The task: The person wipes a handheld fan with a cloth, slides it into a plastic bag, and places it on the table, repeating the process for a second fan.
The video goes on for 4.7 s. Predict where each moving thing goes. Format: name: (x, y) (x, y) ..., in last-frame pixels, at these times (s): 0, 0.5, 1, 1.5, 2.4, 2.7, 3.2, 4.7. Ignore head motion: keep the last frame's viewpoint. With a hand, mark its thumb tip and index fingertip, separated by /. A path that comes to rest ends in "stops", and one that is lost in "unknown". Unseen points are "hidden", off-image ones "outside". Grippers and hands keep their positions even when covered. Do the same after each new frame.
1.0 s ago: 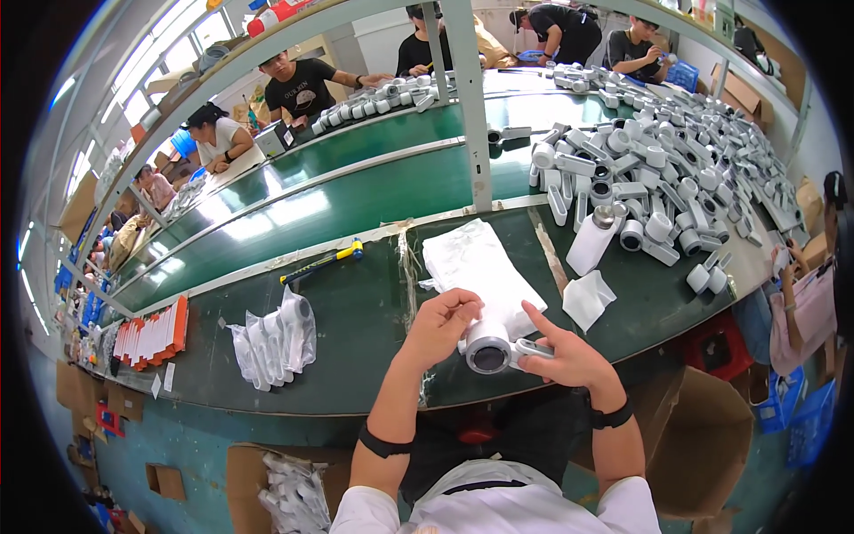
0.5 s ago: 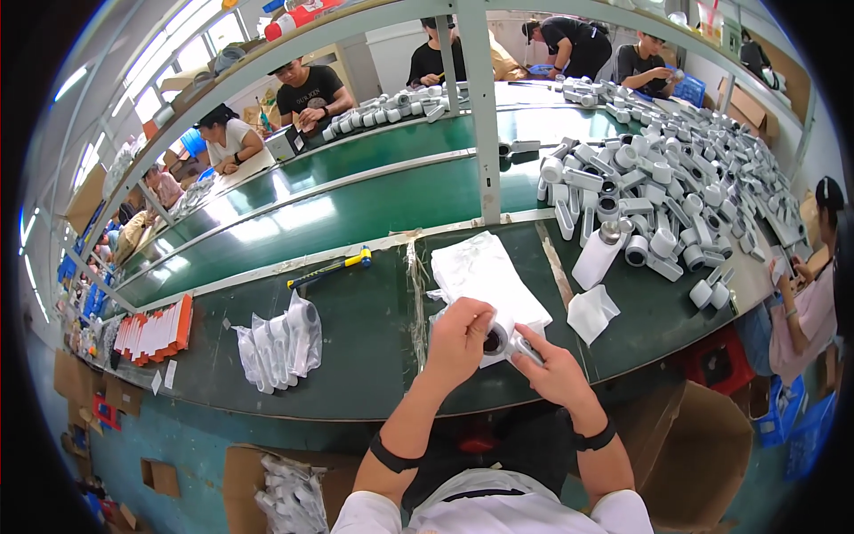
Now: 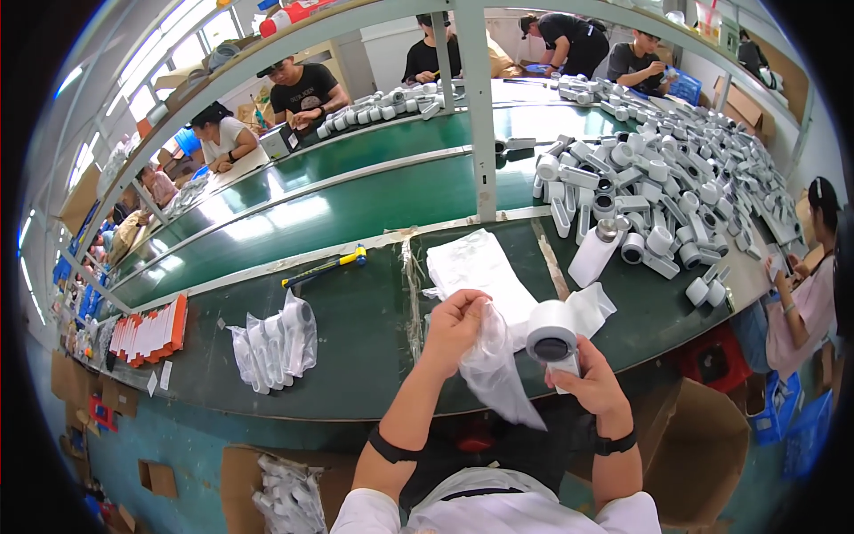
white and silver handheld fan: (554, 342) (565, 325) (524, 355) (494, 342) (460, 299) (447, 307) (439, 298) (439, 370)
clear plastic bag: (496, 370) (403, 341) (331, 327) (427, 348) (438, 349) (418, 347) (391, 361) (400, 329)
left hand: (483, 300)/(489, 299) (376, 272)/(376, 274) (330, 280)/(329, 283) (422, 302)/(428, 307) (412, 337)/(410, 332) (399, 336)/(388, 326) (417, 361)/(413, 362) (418, 367)/(429, 335)
right hand: (548, 376)/(548, 343) (552, 359)/(556, 346) (521, 379)/(520, 366) (485, 376)/(490, 362) (461, 330)/(468, 309) (448, 335)/(456, 315) (435, 332)/(447, 314) (460, 390)/(452, 352)

